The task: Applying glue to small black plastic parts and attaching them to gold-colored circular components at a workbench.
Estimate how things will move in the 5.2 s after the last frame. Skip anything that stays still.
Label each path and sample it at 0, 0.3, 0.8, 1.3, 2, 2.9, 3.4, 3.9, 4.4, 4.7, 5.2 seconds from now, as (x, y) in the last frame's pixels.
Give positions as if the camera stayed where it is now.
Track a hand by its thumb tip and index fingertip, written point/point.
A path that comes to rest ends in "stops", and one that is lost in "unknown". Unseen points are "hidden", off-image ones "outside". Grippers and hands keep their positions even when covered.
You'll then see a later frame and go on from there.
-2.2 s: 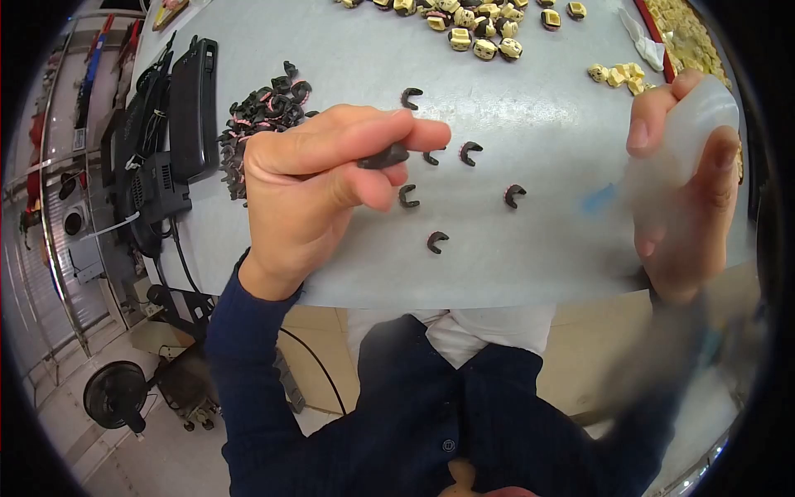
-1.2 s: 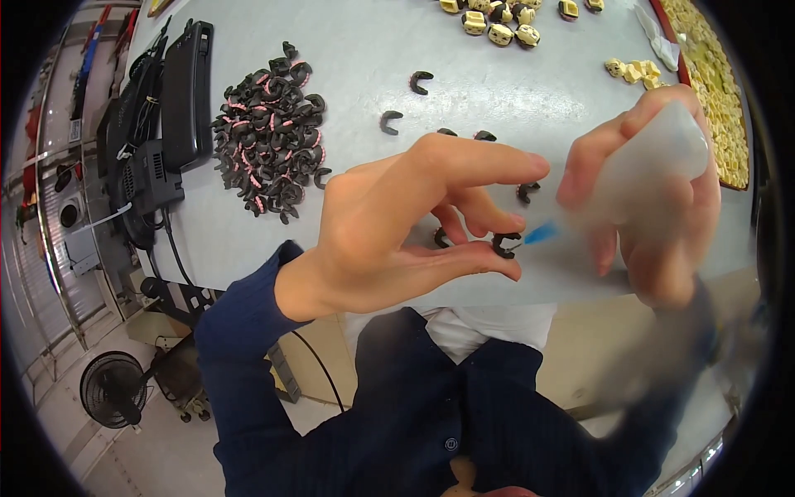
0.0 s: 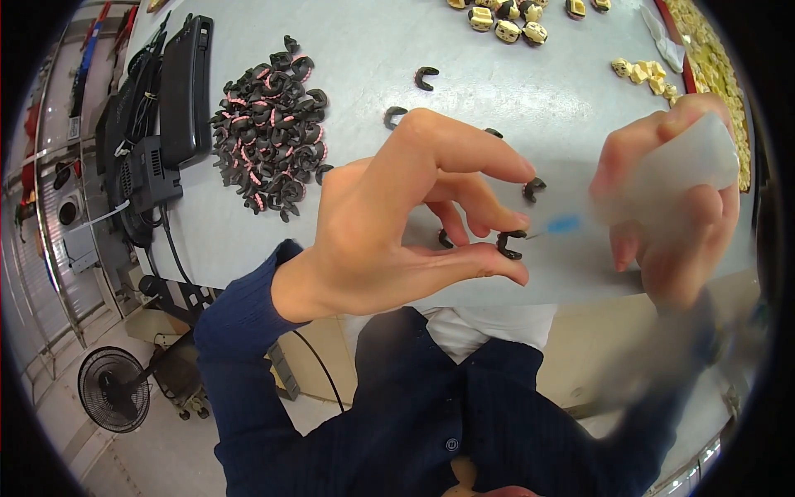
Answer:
translucent glue bottle with blue nozzle: (671, 174) (690, 151) (693, 155) (696, 159) (689, 201) (683, 226) (697, 225) (706, 204) (694, 45) (651, 23) (650, 24)
black C-shaped plastic part: (509, 244) (385, 232) stops
black C-shaped plastic part: hidden hidden hidden (312, 174) (513, 286) (527, 305) (531, 308) (530, 300) (530, 312) (523, 321) (517, 326)
left hand: (510, 273)/(510, 154) (394, 247)/(388, 192) (360, 242)/(346, 188) (328, 185)/(330, 157) (508, 282)/(515, 254) (524, 311)/(529, 274) (527, 316)/(528, 275) (527, 311)/(527, 267) (514, 282)/(532, 266) (523, 277)/(533, 254) (520, 272)/(539, 259)
right hand: (750, 220)/(672, 110) (747, 198)/(667, 98) (743, 182)/(667, 91) (753, 189)/(666, 93) (722, 180)/(671, 125) (719, 235)/(677, 174) (749, 211)/(667, 142) (749, 238)/(681, 146) unknown

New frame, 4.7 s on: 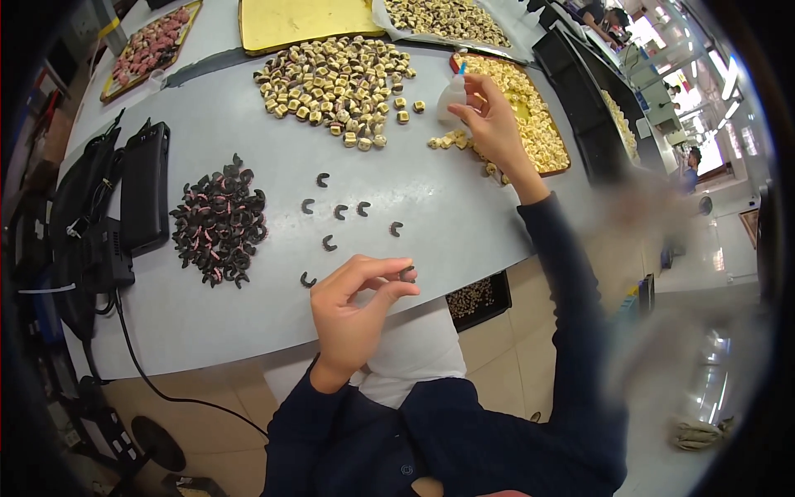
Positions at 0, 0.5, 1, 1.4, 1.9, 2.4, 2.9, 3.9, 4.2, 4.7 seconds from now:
black C-shaped plastic part: (307, 281) (307, 281) (307, 281) (307, 281) (307, 281) (307, 281) (308, 283) (376, 317) (384, 321) (410, 186)
black C-shaped plastic part: (407, 275) (406, 274) (404, 279) (403, 288) (409, 295) (435, 222) (370, 157) stops
pale gold rounded component: hidden hidden (429, 252) (415, 280) (418, 294) (439, 222) (370, 157) stops
pale gold rounded component: hidden hidden hidden hidden hidden hidden (446, 143) (388, 312) (387, 318) (414, 189)
left hand: (404, 279)/(403, 261) (401, 277)/(407, 260) (399, 281)/(398, 264) (413, 292)/(403, 268) (421, 301)/(418, 271) (330, 290)/(279, 240) (310, 291)/(265, 252) (386, 321)/(332, 291) (388, 329)/(338, 295) (330, 255)/(318, 218)
right hand: (454, 104)/(459, 82) (440, 148)/(450, 127) (431, 257)/(411, 232) (433, 272)/(416, 259) (435, 289)/(408, 267) (443, 220)/(430, 202) (453, 153)/(452, 137) (404, 309)/(388, 293) (401, 318)/(385, 299) (418, 194)/(407, 181)

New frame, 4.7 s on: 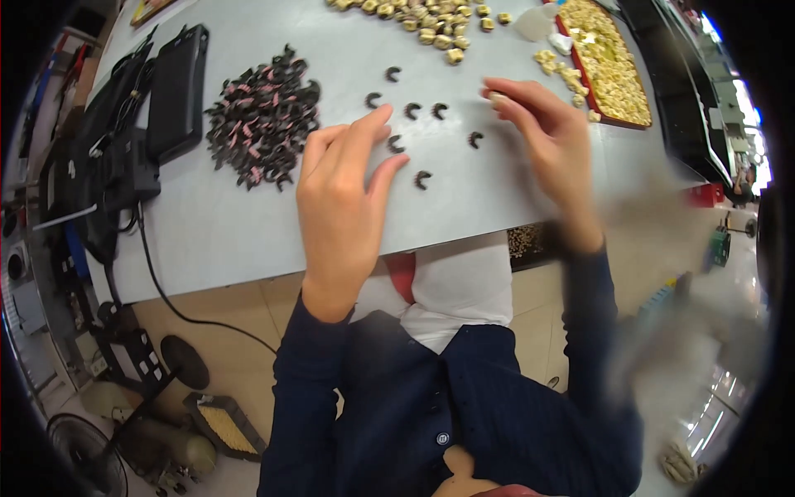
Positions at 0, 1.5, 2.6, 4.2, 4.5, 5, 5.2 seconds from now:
black C-shaped plastic part: (492, 96) (474, 82) stops
black C-shaped plastic part: (395, 144) (430, 193) (444, 191) (462, 177) (467, 179) (442, 203) (440, 208)
pale gold rounded component: (497, 98) (474, 82) stops
pale gold rounded component: hidden (449, 190) (450, 201) (473, 186) (473, 184) (453, 201) (453, 206)
left hand: (391, 162)/(382, 115) (431, 205)/(400, 144) (418, 200)/(432, 164) (434, 211)/(419, 163) (443, 212)/(432, 168) (438, 209)/(436, 179) (439, 213)/(432, 184)
right hand: (499, 107)/(486, 91) (457, 196)/(442, 172) (470, 189)/(452, 174) (493, 184)/(431, 150) (500, 191)/(442, 153) (463, 211)/(460, 152) (463, 213)/(460, 172)

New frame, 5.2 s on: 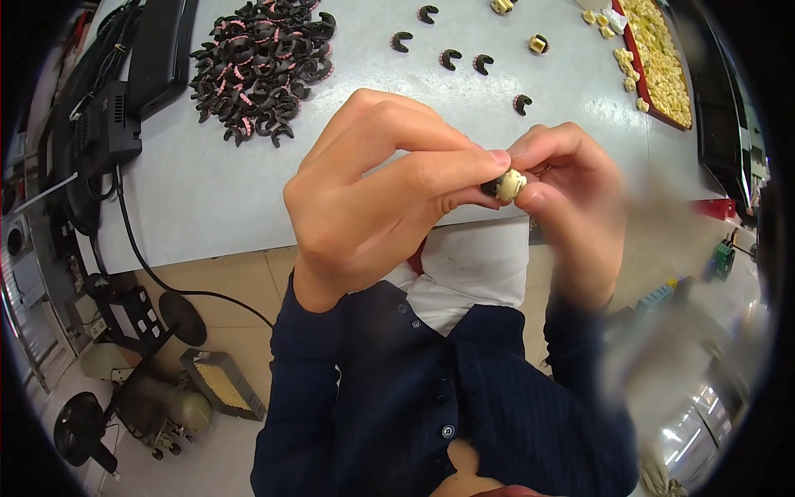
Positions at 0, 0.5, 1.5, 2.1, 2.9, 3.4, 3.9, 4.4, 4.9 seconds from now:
black C-shaped plastic part: (492, 186) (494, 195) (519, 66) stops
black C-shaped plastic part: hidden hidden (457, 144) (484, 183) (482, 196) (479, 204) (595, 79) (568, 84) (568, 84)
black C-shaped plastic part: (400, 41) (400, 41) (400, 41) (400, 41) (400, 41) (400, 41) (400, 41) (408, 45) (483, 155)
pale gold rounded component: (511, 186) (504, 199) (519, 65) stops
pale gold rounded component: hidden hidden (639, 83) (581, 143) (498, 183) (490, 202) (596, 84) (568, 84) (568, 84)
pale gold rounded component: hidden hidden hidden hidden hidden hidden hidden (613, 32) (599, 122)
left hand: (485, 189)/(487, 153) (471, 198)/(496, 165) (429, 160)/(463, 113) (466, 201)/(488, 127) (470, 203)/(483, 157) (474, 210)/(472, 170) (384, 77)/(400, 31) (396, 62)/(410, 29) (455, 163)/(467, 106)
right hand: (515, 195)/(517, 142) (505, 205)/(504, 147) (633, 89)/(639, 70) (566, 149)/(566, 120) (503, 188)/(488, 164) (493, 193)/(471, 162) (591, 90)/(583, 69) (609, 36)/(613, 22) (587, 139)/(578, 104)

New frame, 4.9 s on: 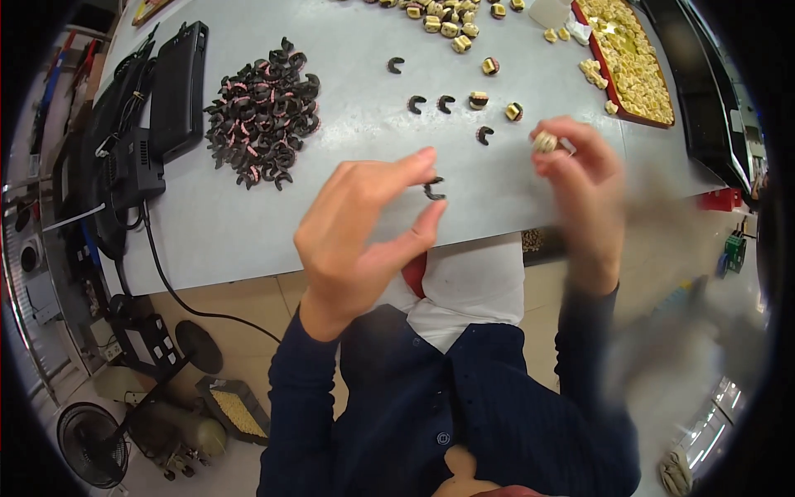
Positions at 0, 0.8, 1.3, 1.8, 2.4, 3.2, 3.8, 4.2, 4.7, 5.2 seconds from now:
black C-shaped plastic part: (434, 189) (474, 239) (542, 168) (483, 43) stops
black C-shaped plastic part: (395, 65) (395, 65) (395, 65) (396, 71) (455, 120) (485, 146) (497, 52) stops
black C-shaped plastic part: (416, 104) (416, 104) (416, 104) (416, 104) (416, 104) (412, 106) (410, 107) (439, 109) (477, 141) (507, 136)
pale gold rounded component: (544, 143) (485, 235) (547, 172) (483, 43) stops
pale gold rounded component: (550, 35) (550, 35) (550, 35) (550, 36) (526, 116) (498, 150) (497, 52) stops
pale gold rounded component: (564, 34) (564, 34) (564, 34) (564, 34) (564, 34) (564, 34) (570, 31) (574, 30) (501, 141) (514, 143)
left hand: (426, 196)/(422, 150) (469, 252)/(463, 212) (411, 139)/(420, 91) (394, 80)/(395, 66) (442, 130)/(466, 69) (463, 155)/(484, 83) (408, 119)/(431, 77) (439, 121)/(458, 66) (462, 157)/(479, 88) (463, 155)/(468, 64)
right hand: (547, 158)/(537, 127) (500, 240)/(487, 215) (534, 183)/(520, 153) (548, 41)/(559, 29) (535, 120)/(521, 94) (500, 145)/(473, 115) (544, 55)/(546, 28) (578, 41)/(576, 28) (506, 142)/(498, 96) (514, 152)/(488, 119)

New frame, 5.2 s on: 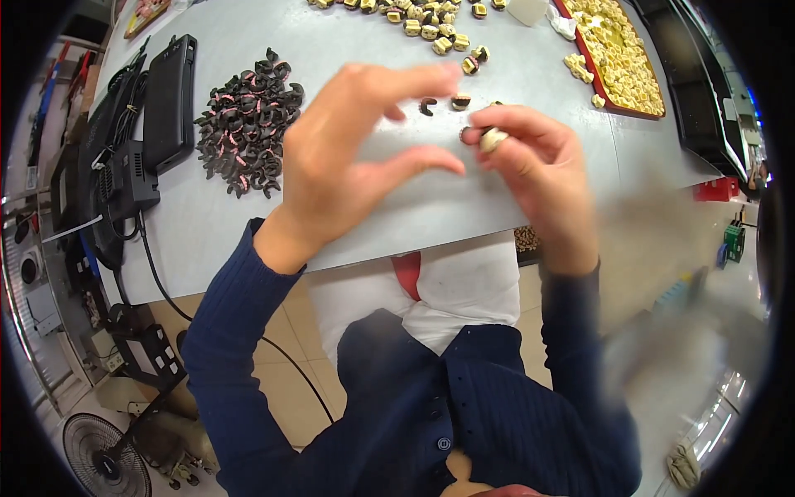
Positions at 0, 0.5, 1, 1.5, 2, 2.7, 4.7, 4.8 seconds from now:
black C-shaped plastic part: (486, 133) (509, 17) stops
black C-shaped plastic part: (427, 107) (426, 108) (444, 118) (464, 141) (464, 146) (495, 133) hidden hidden
black C-shaped plastic part: (466, 134) (466, 134) (466, 134) (466, 134) (466, 134) (466, 134) (481, 138) (481, 138)
pale gold rounded component: (493, 140) (509, 17) stops
pale gold rounded component: hidden hidden (578, 48) (497, 136) (482, 149) (501, 143) hidden hidden
left hand: (446, 155)/(443, 63) (423, 121)/(439, 78) (439, 130)/(459, 78) (452, 157)/(465, 91) (452, 165)/(459, 101) (463, 163)/(462, 98) (472, 159)/(477, 104) (471, 158)/(477, 100)
right hand: (497, 150)/(470, 118) (550, 60)/(548, 35) (577, 47)/(578, 38) (499, 141)/(489, 99) (483, 157)/(474, 112) (508, 155)/(476, 112) (518, 139)/(500, 116) (516, 144)/(501, 118)

